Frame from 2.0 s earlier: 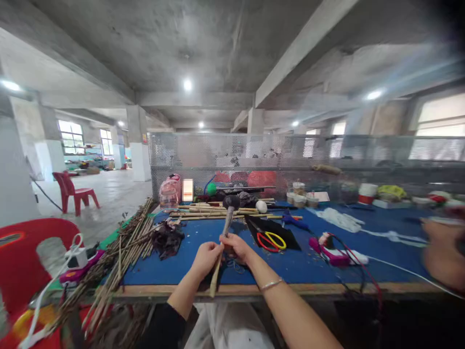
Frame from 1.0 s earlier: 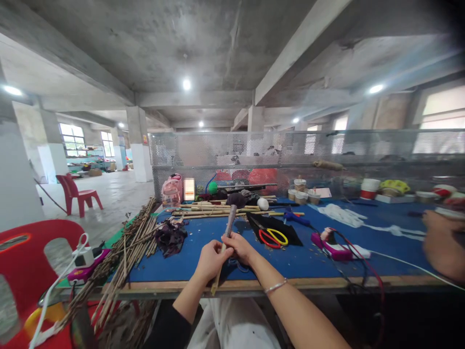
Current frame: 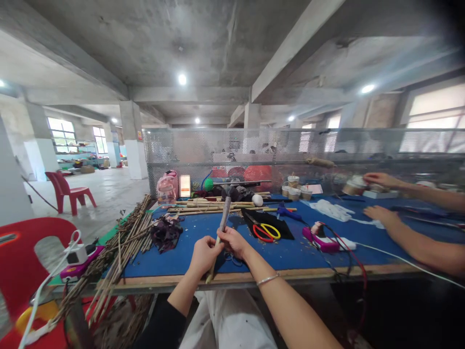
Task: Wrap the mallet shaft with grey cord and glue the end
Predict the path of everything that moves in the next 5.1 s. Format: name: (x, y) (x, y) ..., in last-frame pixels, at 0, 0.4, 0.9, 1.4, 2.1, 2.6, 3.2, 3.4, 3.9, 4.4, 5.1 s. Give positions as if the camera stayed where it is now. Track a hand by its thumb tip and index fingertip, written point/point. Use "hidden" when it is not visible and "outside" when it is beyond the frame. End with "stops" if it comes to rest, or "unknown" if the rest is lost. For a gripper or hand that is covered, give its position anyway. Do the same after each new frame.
left hand: (223, 244)/(218, 248) (222, 240)/(220, 246) (223, 242)/(218, 248) (221, 239)/(216, 247) (221, 239)/(216, 252) (220, 240)/(217, 251) (219, 237)/(217, 251) (222, 240)/(217, 253) (221, 240)/(217, 254) (220, 244)/(216, 248) (221, 244)/(213, 236)

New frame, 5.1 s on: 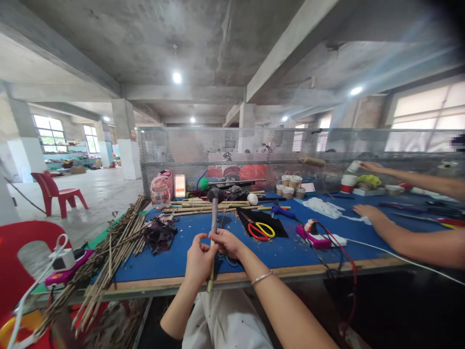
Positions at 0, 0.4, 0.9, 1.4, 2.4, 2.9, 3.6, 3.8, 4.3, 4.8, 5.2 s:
left hand: (216, 244)/(208, 236) (217, 248)/(201, 228) stops

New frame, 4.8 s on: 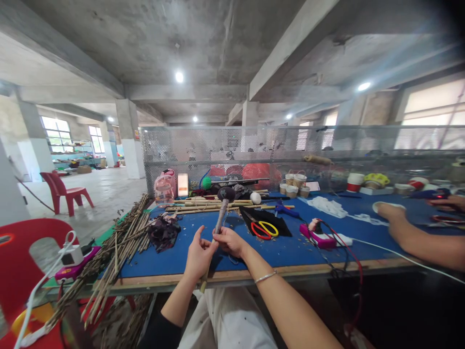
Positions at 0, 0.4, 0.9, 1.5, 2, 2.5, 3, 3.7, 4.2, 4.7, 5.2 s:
thin grey cord: (233, 259) (233, 258) (233, 259) (232, 257) (233, 258) (232, 258) (233, 258) (226, 221) (227, 221) (229, 221) (230, 255)

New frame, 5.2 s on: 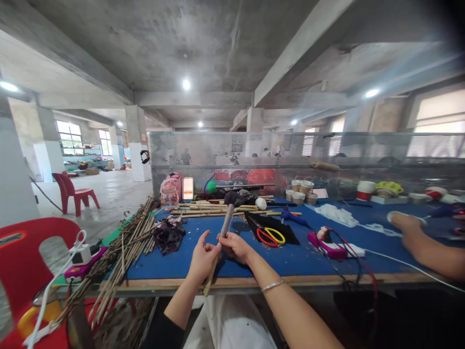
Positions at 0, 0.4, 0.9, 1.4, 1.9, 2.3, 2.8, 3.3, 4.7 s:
mallet with dark head and bamboo shaft: (223, 237) (222, 235) (218, 231) (219, 236) (224, 235) (223, 236) (219, 237) (205, 233) (218, 235)
thin grey cord: (235, 262) (233, 225) (234, 219) (233, 223) (236, 224) (236, 225) (236, 225) hidden (238, 225)
left hand: (222, 244)/(210, 232) (224, 241)/(213, 231) (220, 236)/(210, 227) (222, 243)/(211, 232) (223, 244)/(212, 231) (224, 246)/(211, 230) (225, 248)/(219, 234) (212, 238)/(203, 228) (222, 243)/(219, 245)

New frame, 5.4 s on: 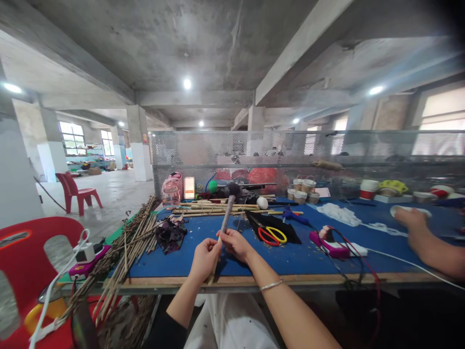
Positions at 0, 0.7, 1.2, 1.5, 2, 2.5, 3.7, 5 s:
thin grey cord: (238, 224) (240, 225) (238, 225) (237, 227) (237, 228) (237, 227) (240, 221) (235, 250)
left hand: (223, 241)/(220, 249) (225, 244)/(222, 250) (227, 247)/(222, 252) (223, 244)/(222, 253) (223, 243)/(221, 251) (225, 245)/(222, 248) (228, 240)/(222, 225) (227, 242)/(223, 237)
right hand: (219, 233)/(219, 236) (218, 237)/(221, 238) (218, 238)/(221, 238) (218, 237)/(220, 239) (218, 238)/(220, 239) (218, 238)/(221, 238) (220, 231)/(222, 231) (221, 228)/(225, 229)

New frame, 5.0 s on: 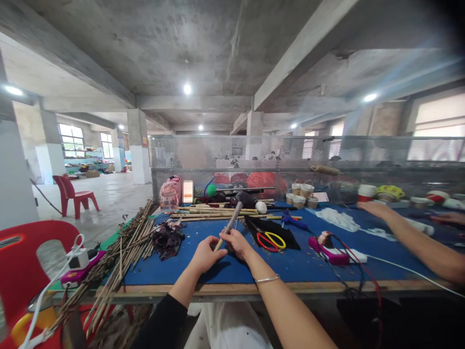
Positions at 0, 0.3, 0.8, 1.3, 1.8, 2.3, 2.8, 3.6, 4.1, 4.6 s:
left hand: (225, 248)/(221, 242) (223, 242)/(219, 239) (223, 244)/(219, 237) (224, 241)/(217, 233) (223, 240)/(213, 228) (223, 241)/(216, 230) stops

